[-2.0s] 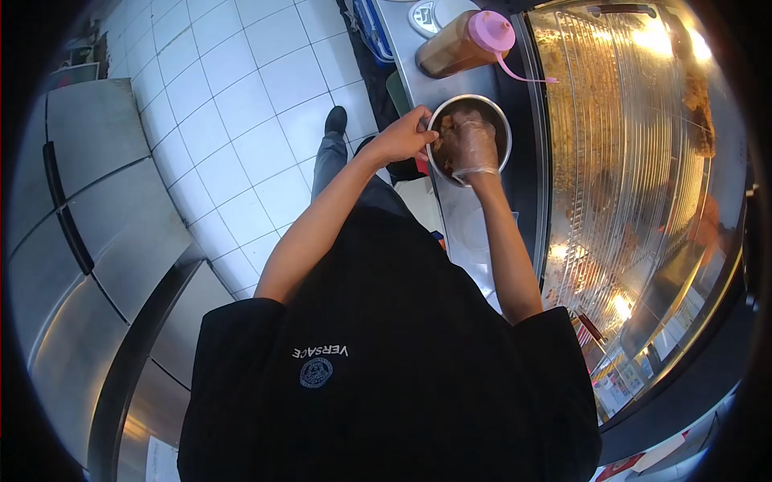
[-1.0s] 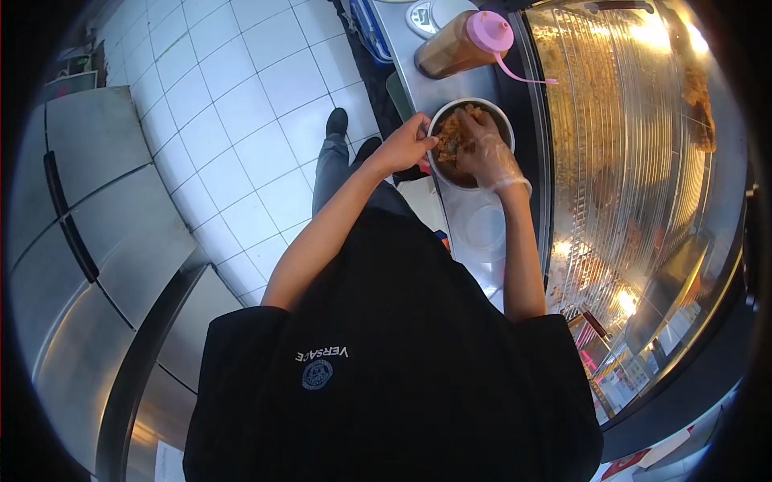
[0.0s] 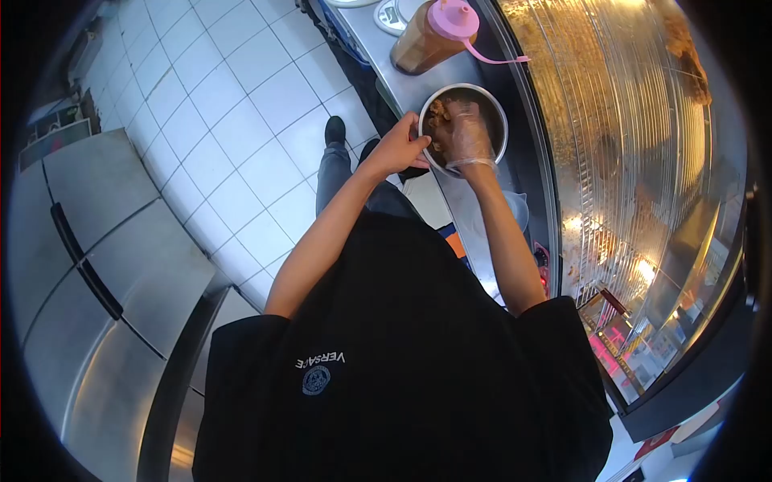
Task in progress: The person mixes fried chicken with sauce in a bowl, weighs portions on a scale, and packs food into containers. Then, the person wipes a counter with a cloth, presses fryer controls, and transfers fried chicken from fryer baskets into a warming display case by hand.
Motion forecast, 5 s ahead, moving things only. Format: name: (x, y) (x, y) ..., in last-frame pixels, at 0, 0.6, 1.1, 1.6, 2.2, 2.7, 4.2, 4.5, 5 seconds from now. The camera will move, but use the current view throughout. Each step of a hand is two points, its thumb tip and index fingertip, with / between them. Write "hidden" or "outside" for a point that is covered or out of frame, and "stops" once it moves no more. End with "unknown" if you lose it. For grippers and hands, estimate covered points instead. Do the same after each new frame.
steel mixing bowl: (463, 130) (445, 140) (316, 105) (247, 19) outside hidden hidden hidden hidden
left hand: (431, 137)/(424, 129) (405, 144)/(401, 133) (270, 114)/(271, 107) (207, 47)/(207, 44) outside unknown
right hand: (442, 131)/(448, 104) (454, 150)/(455, 121) (301, 124)/(312, 80) (224, 44)/outside unknown

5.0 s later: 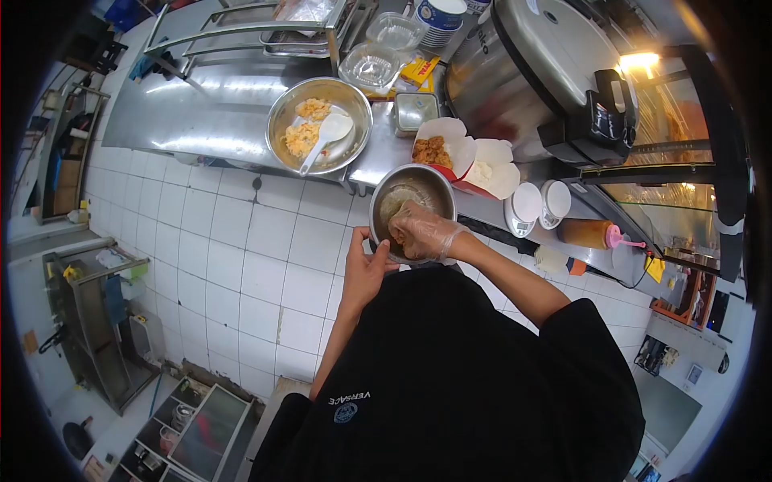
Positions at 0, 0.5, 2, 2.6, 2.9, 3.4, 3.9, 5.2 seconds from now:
steel mixing bowl: (414, 213) (416, 211) (411, 223) (462, 249) (510, 238) (542, 200) (550, 250) (602, 241)
handful of sauced chicken pieces: (401, 233) (404, 230) (427, 146) hidden hidden hidden hidden hidden
left hand: (387, 241)/(379, 234) (389, 239)/(382, 234) (377, 247)/(371, 241) (428, 256)/(423, 249) (484, 244)/(477, 237) (526, 212)/(514, 202) (533, 256)/(526, 244) (609, 275)/(606, 271)
right hand: (409, 246)/(404, 236) (415, 240)/(401, 225) (438, 157)/(424, 156) (502, 150)/(491, 141) (611, 230)/(604, 216) (607, 265)/(602, 256) (608, 287)/(602, 281) (645, 330)/(640, 324)

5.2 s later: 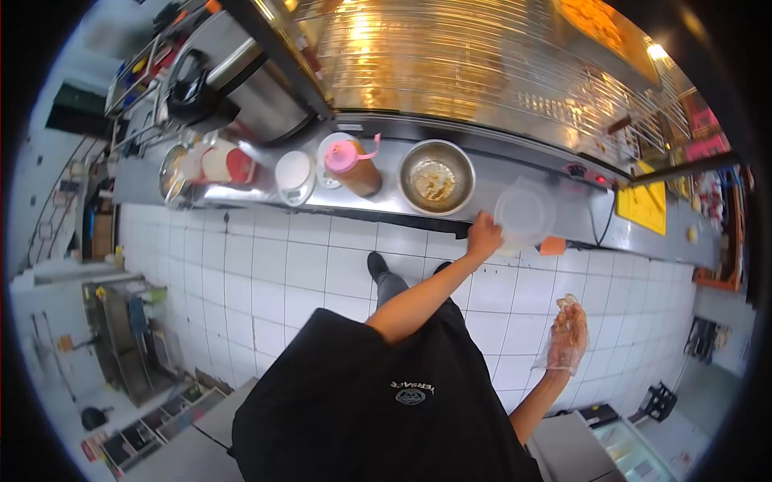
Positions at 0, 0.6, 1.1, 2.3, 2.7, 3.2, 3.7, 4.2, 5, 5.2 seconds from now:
clear plastic container: (523, 213) (288, 168) stops
left hand: (497, 227)/(491, 223) (278, 194)/(273, 194) (263, 192)/(267, 198) (306, 227)/(309, 233) (396, 252)/(395, 256) (507, 263)/(498, 266) (518, 282)/(510, 283) (528, 279)/(520, 279) (531, 289)/(523, 292) (538, 274)/(532, 279)
right hand: (581, 313)/(572, 303) (515, 249)/(504, 243) (474, 253)/(467, 246) (474, 247)/(466, 240) (533, 244)/(523, 236) (653, 262)/(648, 254) (689, 204)/(685, 200) (695, 175)/(691, 173) (673, 156)/(676, 141) (675, 155)/(676, 142)

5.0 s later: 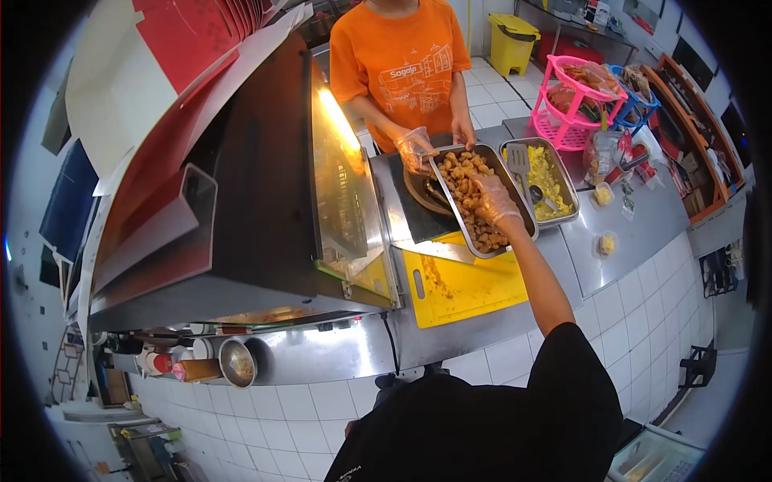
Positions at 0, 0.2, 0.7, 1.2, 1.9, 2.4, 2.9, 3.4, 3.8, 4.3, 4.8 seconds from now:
handful of golden fried chicken pieces: (478, 195) (484, 192) (515, 175) (520, 237) (181, 405) (177, 353) (180, 367) (174, 375) (187, 362) stops
left hand: (361, 417)/(358, 419) (348, 409)/(349, 412) (350, 423)/(348, 425) (315, 417)/(317, 417) (270, 451)/(274, 452) (280, 471)/(286, 473) (235, 455)/(239, 456) (230, 455)/(234, 456) (227, 452)/(231, 452) (235, 454)/(238, 455) (228, 453)/(232, 453)
right hand: (480, 205)/(475, 180) (486, 198)/(480, 179) (516, 173)/(516, 158) (537, 247)/(539, 213) (165, 411)/(164, 396) (171, 361)/(167, 352) (164, 357)/(161, 349) (160, 367)/(157, 358) (177, 362)/(176, 353) (156, 364)/(156, 356) (185, 372)/(186, 364)

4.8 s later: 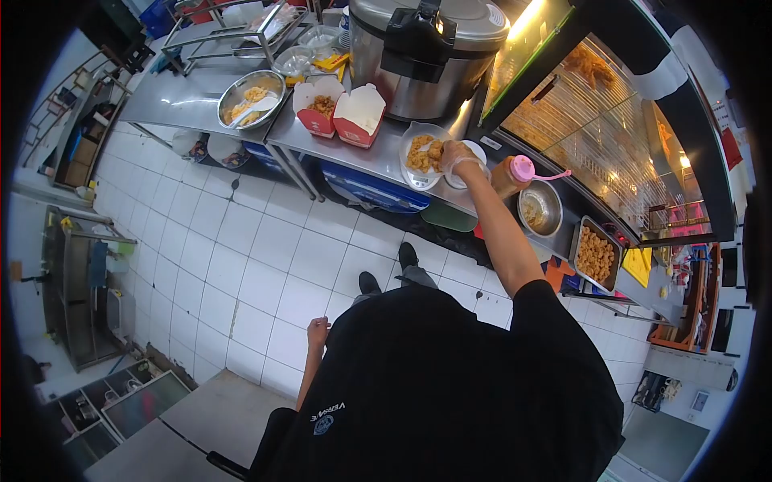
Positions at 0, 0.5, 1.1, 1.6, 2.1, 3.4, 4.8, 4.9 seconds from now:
small piece of fried chicken: hidden hidden hidden (443, 153) (458, 199) (598, 241) hidden hidden
left hand: (326, 317)/(324, 319) (326, 320)/(324, 322) (326, 318)/(324, 321) (323, 316)/(321, 319) (328, 311)/(327, 313) (419, 276)/(411, 276) (377, 280)/(373, 284) (369, 291)/(366, 295)
right hand: (439, 163)/(447, 155) (451, 142)/(457, 132) (440, 161)/(449, 162) (439, 153)/(452, 151) (457, 195)/(455, 198) (595, 239)/(595, 239) (442, 183)/(440, 188) (442, 199)/(441, 205)

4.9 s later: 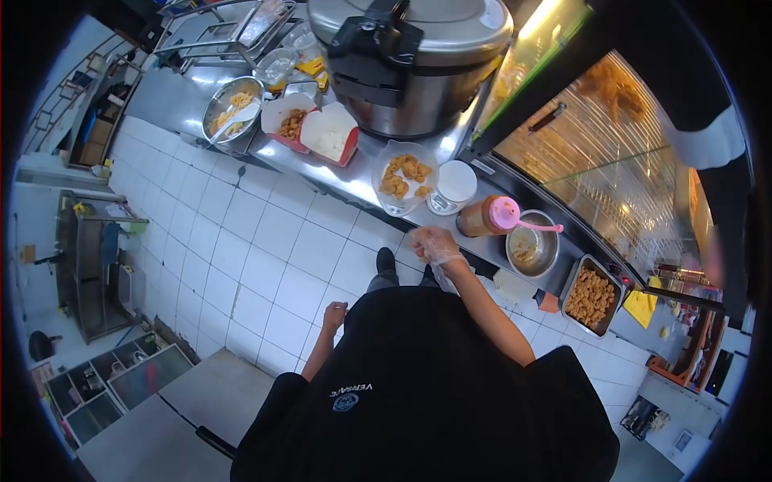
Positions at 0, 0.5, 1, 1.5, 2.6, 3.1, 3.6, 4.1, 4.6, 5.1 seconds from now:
clear plastic container: (404, 175) (406, 176) (447, 255) (562, 255) (411, 199) (406, 171) stops
sauce squeeze bottle with pink cap: (487, 217) (487, 217) (487, 217) (487, 217) (487, 217) (487, 217) (525, 270) (595, 250) (580, 229) (598, 240)
handful of golden fried chicken pieces: (404, 176) (406, 178) (442, 248) (562, 250) (532, 249) stops
left hand: (346, 303)/(344, 306) (333, 269)/(333, 271) (355, 272)/(353, 274) (440, 269)/(437, 268) (389, 217)/(378, 215) (483, 242)/(468, 198) (520, 287)/(548, 263) (569, 256)/(592, 222) (570, 245)/(583, 210) (585, 263)/(605, 217)
right hand: (413, 234)/(413, 238) (412, 199)/(414, 201) (472, 275)/(464, 273) (548, 269)/(560, 269) (489, 285)/(487, 276) (497, 268)/(483, 269) (549, 260)/(527, 237) (581, 254)/(609, 246) (570, 237)/(594, 219) (578, 246)/(608, 222)

